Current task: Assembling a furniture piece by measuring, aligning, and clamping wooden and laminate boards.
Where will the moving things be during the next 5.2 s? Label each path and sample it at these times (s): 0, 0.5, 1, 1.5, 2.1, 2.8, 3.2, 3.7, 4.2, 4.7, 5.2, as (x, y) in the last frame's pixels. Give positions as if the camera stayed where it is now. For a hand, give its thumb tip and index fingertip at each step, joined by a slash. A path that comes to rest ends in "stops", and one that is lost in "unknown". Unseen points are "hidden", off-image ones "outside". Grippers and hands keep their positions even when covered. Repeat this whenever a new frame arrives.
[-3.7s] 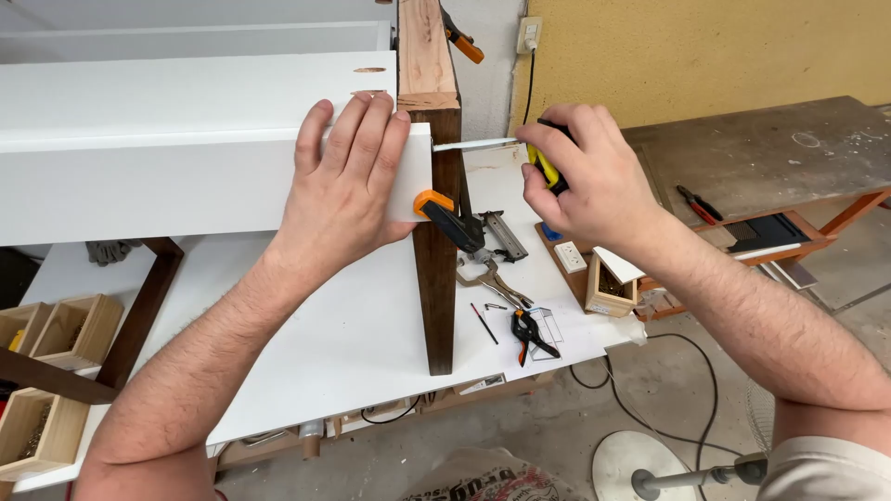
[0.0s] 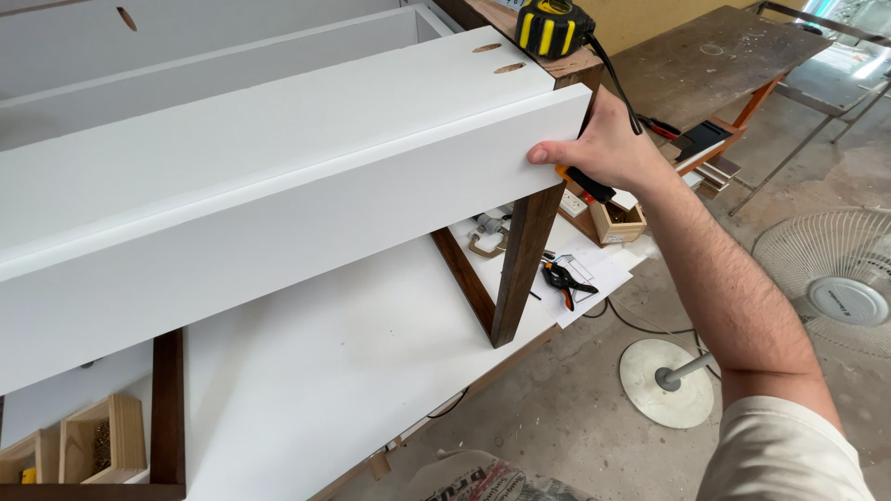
yellow and black tape measure: (551, 28) (551, 28) (551, 28) outside (714, 94) (687, 90) (686, 83) (712, 67) (710, 57) stops
right hand: (535, 154)/(546, 94) (593, 153)/(577, 97) outside (660, 10)/outside (713, 133)/(710, 58) (681, 102)/(665, 55) (687, 100)/(662, 53) (736, 73)/(677, 57) (735, 63)/(673, 50) (748, 53)/(675, 49) (745, 54)/(676, 52)

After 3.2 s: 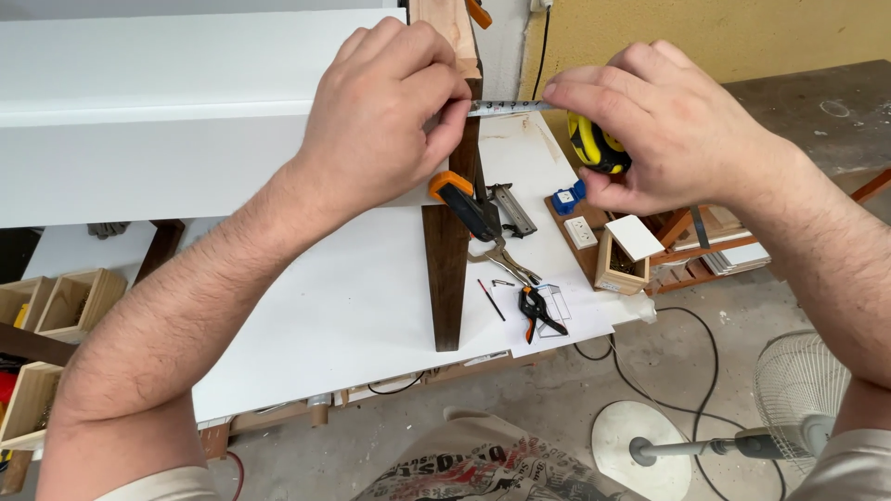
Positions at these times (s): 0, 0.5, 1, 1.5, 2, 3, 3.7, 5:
yellow and black tape measure: (597, 143) (614, 131) (613, 118) (622, 112) (622, 113) (144, 470) outside outside
left hand: (456, 92)/(450, 100) (461, 98)/(450, 122) (487, 116)/(475, 94) (432, 211)/(451, 110) (438, 203)/(447, 113) (184, 493)/(123, 422) outside outside
right hand: (582, 163)/(547, 98) (614, 148)/(549, 107) (604, 135)/(553, 98) (618, 127)/(560, 97) (616, 127)/(558, 102) outside/(158, 429) outside outside

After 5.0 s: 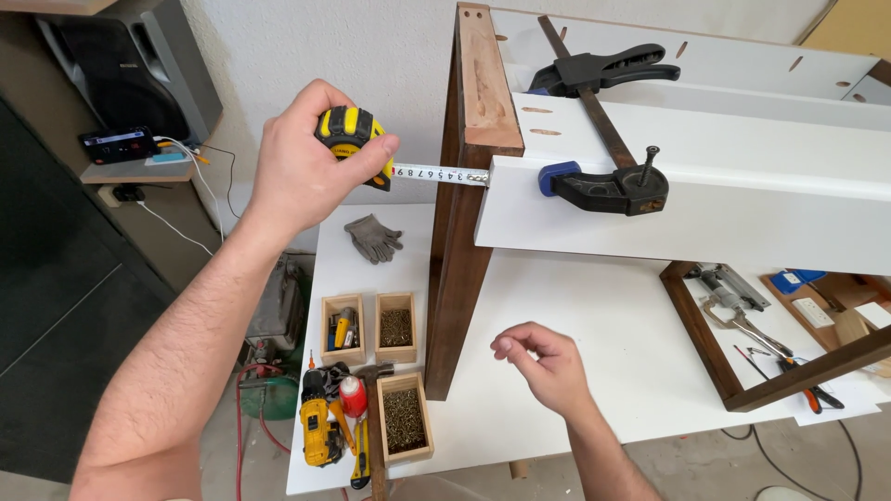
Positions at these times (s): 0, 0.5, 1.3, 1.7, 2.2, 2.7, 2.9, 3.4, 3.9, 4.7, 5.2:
yellow and black tape measure: (354, 141) (353, 133) (459, 427) (522, 413) (526, 408) stops
left hand: (390, 142)/(345, 132) (388, 127)/(344, 125) (467, 438)/(483, 419) (530, 428)/(530, 404) (565, 402)/(548, 374) (881, 302)/(850, 264) outside/(890, 246) outside outside outside outside
right hand: (505, 339)/(500, 350) (474, 190)/(477, 173) (510, 408)/(511, 399) outside outside outside outside outside outside outside outside

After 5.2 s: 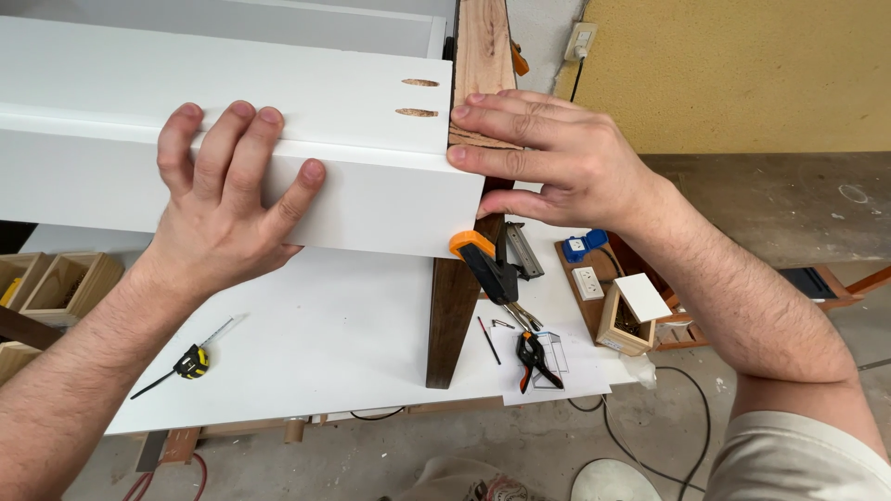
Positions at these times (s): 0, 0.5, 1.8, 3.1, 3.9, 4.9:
left hand: (275, 201)/(316, 160) (284, 195)/(321, 156) (242, 192)/(277, 156) (257, 188)/(287, 161) outside/(205, 497) outside/(238, 437)
right hand: (473, 211)/(456, 159) (478, 210)/(459, 154) (467, 209)/(447, 152) (475, 216)/(455, 153) (389, 429)/(384, 431) (259, 466)/(237, 435)

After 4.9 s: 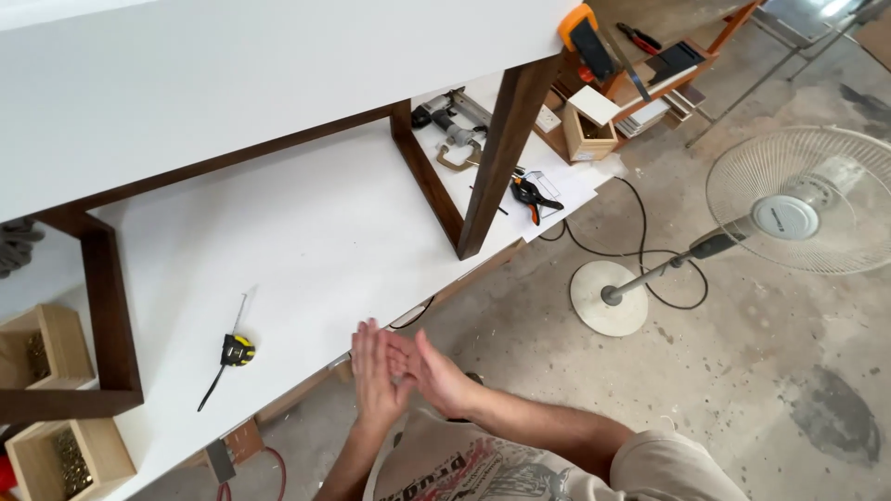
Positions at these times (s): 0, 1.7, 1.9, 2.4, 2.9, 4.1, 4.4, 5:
small white laminate board: (593, 104) (637, 76) (628, 112) outside outside outside outside (384, 360)
right hand: (422, 331)/(370, 334) (674, 91)/(639, 75) (663, 150)/(677, 70) outside outside outside outside (409, 360)/(381, 346)

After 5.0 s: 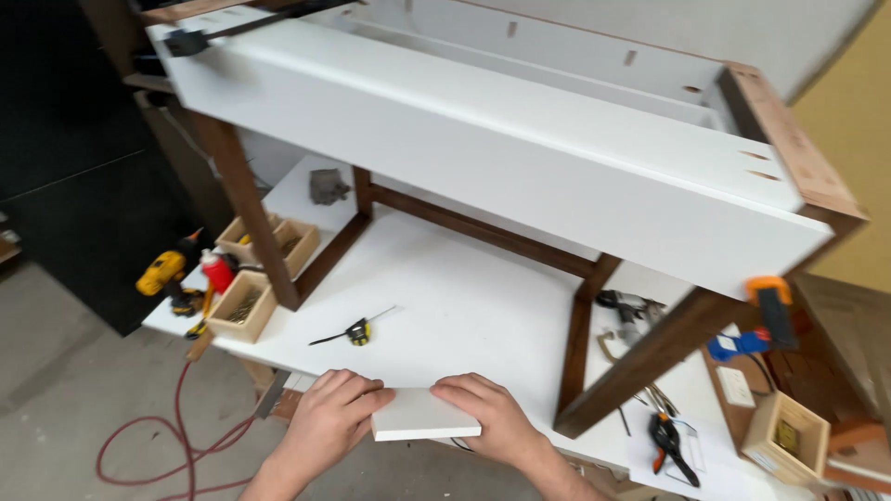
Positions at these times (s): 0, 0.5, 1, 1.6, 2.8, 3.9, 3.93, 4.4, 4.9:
small white laminate board: (423, 413) (238, 310) (162, 192) (139, 44) (155, 42) stops
left hand: (379, 403)/(392, 392) (179, 303)/(207, 289) (157, 180)/(160, 166) (136, 33)/(124, 14) (159, 41)/(154, 13) (155, 31)/(155, 12) (156, 31)/(155, 12) (163, 33)/(156, 13) (156, 29)/(153, 12)
right hand: (440, 420)/(433, 388) (276, 314)/(247, 294) (179, 177)/(171, 171) (179, 44)/(157, 25) (193, 35)/(174, 15) (202, 41)/(181, 19) stops

